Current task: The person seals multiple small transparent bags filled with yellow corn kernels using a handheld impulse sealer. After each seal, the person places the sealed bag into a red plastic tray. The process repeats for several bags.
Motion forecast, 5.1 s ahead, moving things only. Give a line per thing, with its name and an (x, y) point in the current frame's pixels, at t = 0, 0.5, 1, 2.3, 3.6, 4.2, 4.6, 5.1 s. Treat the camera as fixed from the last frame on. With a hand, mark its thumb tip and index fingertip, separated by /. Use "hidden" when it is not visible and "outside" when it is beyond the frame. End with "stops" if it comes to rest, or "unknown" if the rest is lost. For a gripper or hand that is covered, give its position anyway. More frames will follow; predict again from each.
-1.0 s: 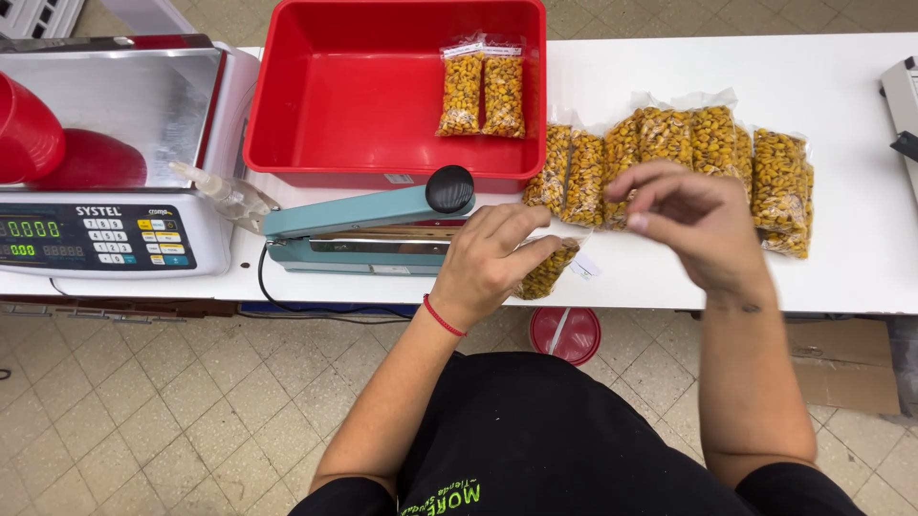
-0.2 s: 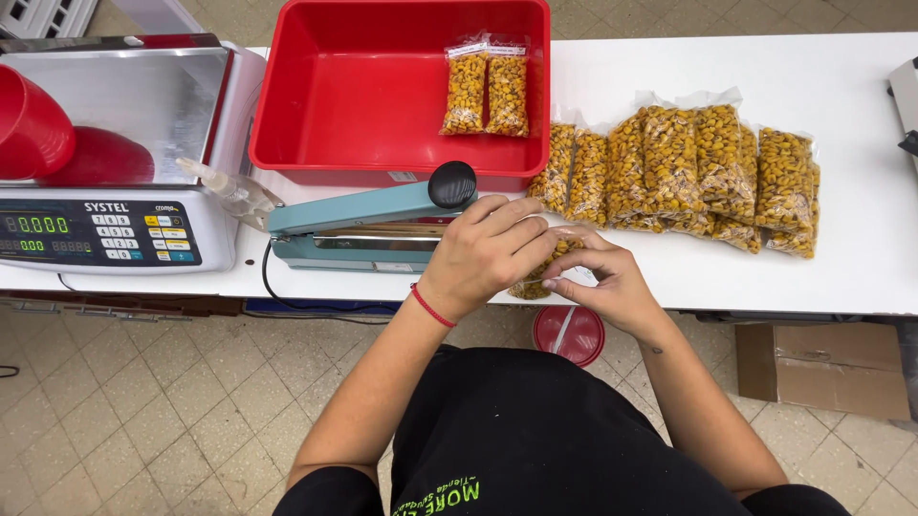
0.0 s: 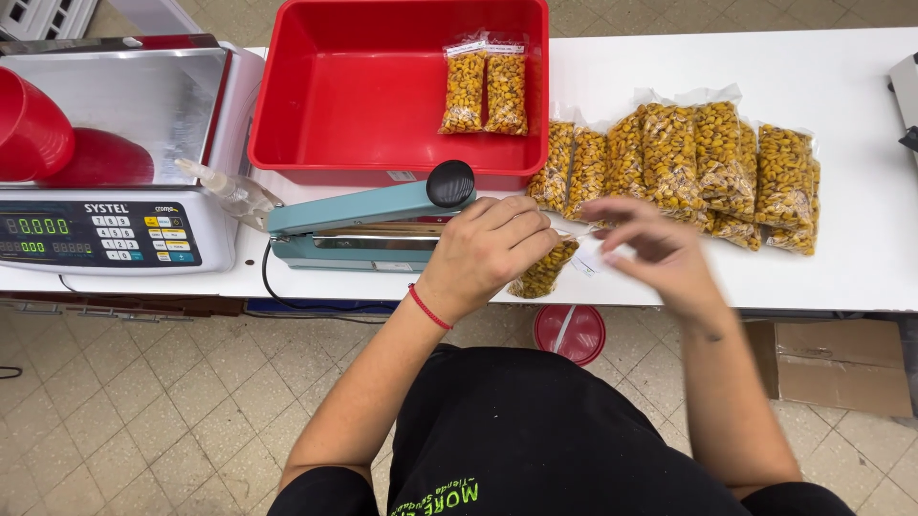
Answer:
small clear bag of yellow corn kernels: (544, 267) (539, 263) (536, 258) (520, 296) (373, 296) (354, 297) (351, 298) (343, 300)
teal impulse sealer with black knob: (372, 224) (372, 224) (372, 224) (372, 224) (372, 224) (328, 233) (337, 235) (350, 235)
left hand: (553, 230)/(546, 236) (545, 226)/(550, 219) (544, 215)/(545, 210) (526, 279)/(494, 208) (358, 280)/(335, 229) (351, 282)/(338, 234) (347, 283)/(334, 236) (342, 285)/(332, 241)
right hand: (600, 259)/(598, 254) (564, 194)/(535, 163) (565, 178)/(551, 161) (540, 223)/(536, 212) (402, 221)/(394, 204) (456, 162)/(443, 168) (431, 194)/(437, 199) (442, 204)/(443, 206)

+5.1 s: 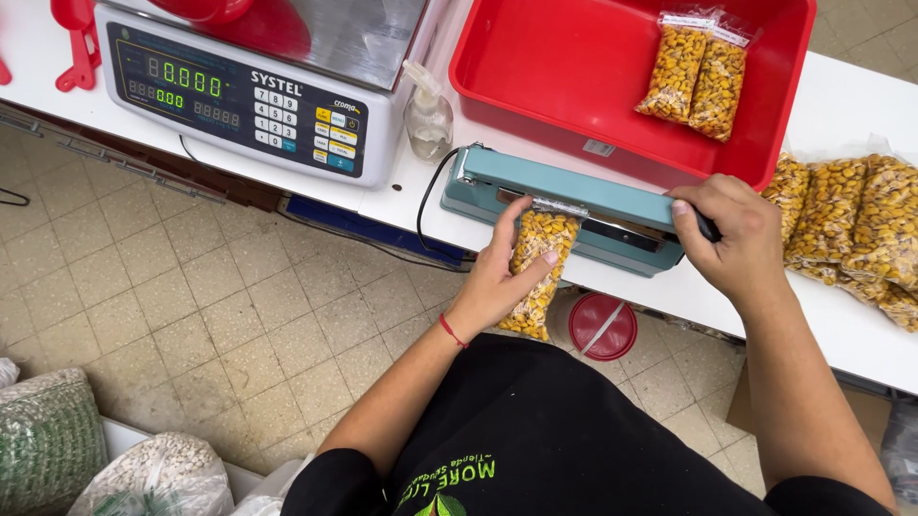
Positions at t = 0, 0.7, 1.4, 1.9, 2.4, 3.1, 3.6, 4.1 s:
left hand: (554, 256)/(533, 199) (549, 257)/(539, 210) (546, 256)/(542, 210) (543, 255)/(544, 211) (543, 256)/(544, 212) (539, 256)/(541, 212) (541, 251)/(533, 205) (516, 237)/(529, 211)
right hand: (680, 201)/(671, 201) (676, 206)/(662, 202) (675, 205)/(665, 206) (674, 206)/(669, 210) (674, 205)/(667, 209) (680, 186)/(702, 168) (599, 261)/(622, 213) (547, 280)/(562, 203)

